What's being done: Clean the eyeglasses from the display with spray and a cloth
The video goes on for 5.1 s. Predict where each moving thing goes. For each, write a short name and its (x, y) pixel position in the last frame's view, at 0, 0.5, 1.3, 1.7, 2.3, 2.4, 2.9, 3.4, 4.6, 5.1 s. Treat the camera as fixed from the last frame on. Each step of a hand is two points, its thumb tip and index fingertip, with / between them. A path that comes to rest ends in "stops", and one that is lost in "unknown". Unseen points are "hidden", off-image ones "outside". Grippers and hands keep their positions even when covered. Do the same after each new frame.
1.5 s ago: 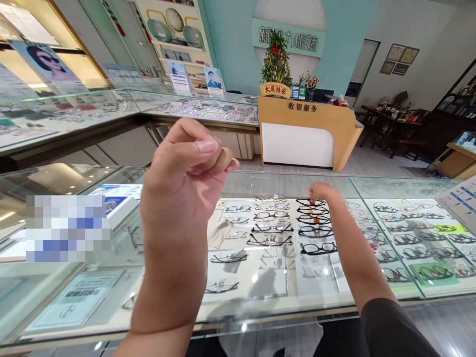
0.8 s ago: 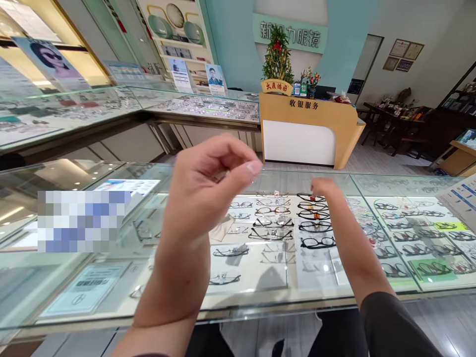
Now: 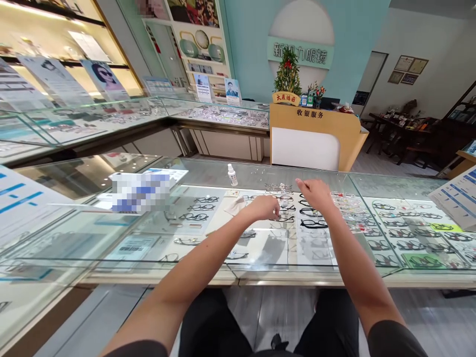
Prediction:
thin-framed eyeglasses with tag: (280, 195) (279, 177) (284, 180) (289, 184) (288, 184) (288, 183) (281, 178) (276, 177) (292, 182) (292, 182)
left hand: (278, 220)/(275, 218) (282, 176)/(278, 182) (286, 188)/(285, 185) (289, 192)/(288, 189) (289, 193)/(289, 189) (288, 192)/(288, 188) (283, 185)/(281, 184) (279, 182)/(277, 180) (255, 171)/(252, 174) (236, 175)/(226, 169)
right hand: (297, 179)/(306, 194) (289, 179)/(290, 188) (299, 180)/(298, 184) (298, 180)/(311, 173) (299, 183)/(308, 168) (301, 184)/(307, 168) (304, 187)/(304, 170) (302, 190)/(298, 178) (287, 188)/(281, 190) (288, 188)/(283, 192)

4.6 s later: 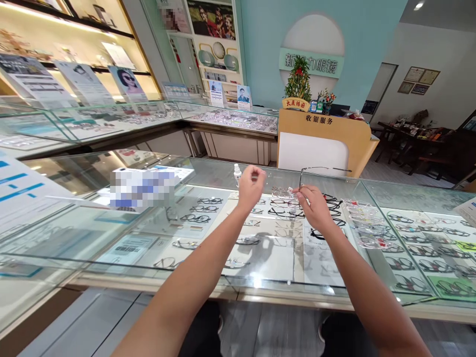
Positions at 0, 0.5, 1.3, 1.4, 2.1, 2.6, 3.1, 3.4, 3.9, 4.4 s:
thin-framed eyeglasses with tag: (301, 186) (301, 186) (302, 184) (299, 185) (293, 189) (303, 182) (308, 179) stops
small white spray bottle: (237, 174) (237, 175) (266, 180) (270, 184) (278, 186) (288, 196) (244, 172) (233, 179) stops
left hand: (262, 172)/(260, 176) (242, 176)/(233, 170) (262, 159)/(268, 180) (260, 158)/(271, 186) (284, 179)/(278, 190) (296, 193)/(284, 198) (249, 174)/(247, 175) (241, 181)/(237, 178) (235, 171)/(217, 160) (247, 214)/(243, 206)
right hand: (297, 192)/(289, 194) (298, 192)/(292, 197) (298, 191)/(290, 197) (296, 192)/(288, 199) (291, 196)/(283, 207) (301, 186)/(292, 194) (306, 182)/(297, 189) stops

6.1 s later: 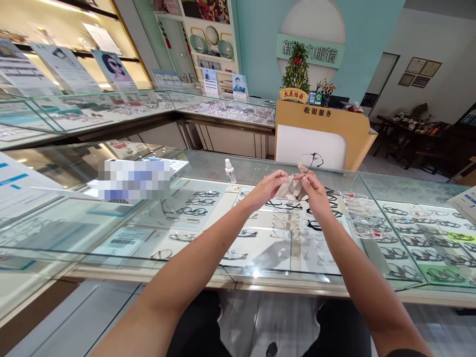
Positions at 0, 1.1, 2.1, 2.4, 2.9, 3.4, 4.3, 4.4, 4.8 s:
thin-framed eyeglasses with tag: hidden (307, 172) (302, 172) (300, 173) (302, 173) (303, 171) (307, 172) (304, 172) (289, 183)
beige cleaning cloth: (290, 187) (295, 192) (294, 190) (290, 188) (294, 193) (296, 191) (293, 194) (287, 186) (283, 179)
left hand: (291, 178)/(285, 182) (296, 181)/(297, 195) (304, 196)/(299, 192) (302, 186)/(296, 188) (296, 180)/(293, 194) (300, 190)/(292, 199) (290, 176)/(296, 186) (284, 170)/(291, 179) (281, 166)/(290, 178)

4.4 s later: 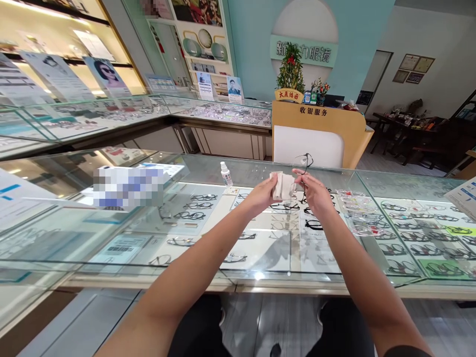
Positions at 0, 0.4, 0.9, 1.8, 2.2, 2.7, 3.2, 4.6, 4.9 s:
thin-framed eyeglasses with tag: (300, 172) (285, 183) (286, 182) (284, 187) (285, 186) (285, 185) (288, 178) (296, 188) (300, 163)
beige cleaning cloth: (283, 186) (279, 180) (280, 181) (275, 183) (276, 180) (275, 182) (256, 168) (241, 191) (241, 191)
left hand: (280, 170)/(287, 179) (276, 167)/(286, 178) (291, 184)/(286, 183) (288, 178)/(278, 187) (291, 183)/(279, 182) (288, 183)/(281, 183) (258, 155)/(259, 169) (294, 190)/(288, 168) (291, 166)/(273, 140)
right hand: (299, 175)/(296, 183) (285, 187)/(285, 197) (286, 188)/(286, 201) (281, 194)/(280, 209) (283, 191)/(280, 205) (283, 193)/(279, 207) (291, 184)/(283, 197) (297, 188)/(299, 199) (315, 154)/(313, 161)

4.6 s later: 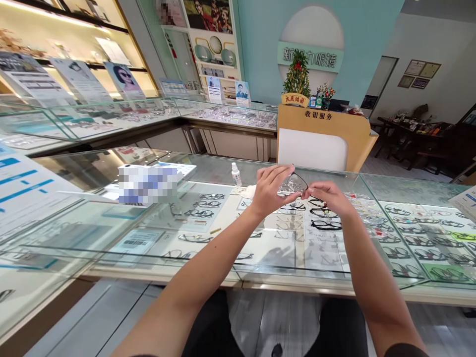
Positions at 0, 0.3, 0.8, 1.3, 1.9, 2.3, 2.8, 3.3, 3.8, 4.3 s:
thin-framed eyeglasses with tag: (303, 188) (308, 165) (298, 118) (298, 124) (303, 120) (304, 119) (300, 122) stops
left hand: (301, 191)/(295, 169) (300, 168)/(283, 143) (285, 124)/(258, 98) (286, 129)/(261, 112) (280, 128)/(269, 108) (278, 128)/(269, 104) (276, 130)/(268, 100) (274, 128)/(264, 101) (279, 128)/(269, 107) (282, 131)/(269, 103)
right hand: (305, 188)/(305, 199) (324, 157)/(320, 163) (315, 147)/(332, 115) (320, 141)/(333, 122) (328, 133)/(333, 119) (328, 133)/(335, 115) (322, 136)/(331, 117) (318, 137)/(327, 123) (315, 137)/(326, 128) (314, 136)/(323, 128)

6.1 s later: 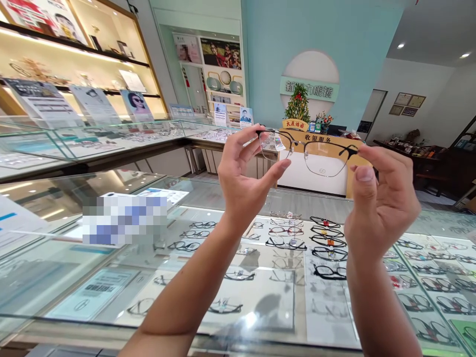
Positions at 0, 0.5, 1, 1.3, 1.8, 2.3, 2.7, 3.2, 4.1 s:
thin-framed eyeglasses with tag: (303, 150) (310, 160) (311, 162) (310, 160) (312, 160) (314, 164) (310, 164) (308, 162) (305, 163)
left hand: (290, 163)/(264, 127) (301, 179)/(256, 135) (305, 185)/(259, 139) (301, 177)/(262, 135) (302, 177)/(266, 135) (308, 191)/(264, 143) (305, 193)/(261, 150) (294, 185)/(262, 146) (299, 189)/(267, 135)
right hand: (358, 168)/(354, 134) (363, 153)/(349, 154) (362, 152)/(352, 154) (367, 152)/(354, 155) (364, 150)/(353, 154) (362, 153)/(358, 160) (360, 152)/(352, 163) (360, 154)/(354, 166) (340, 161)/(340, 162)

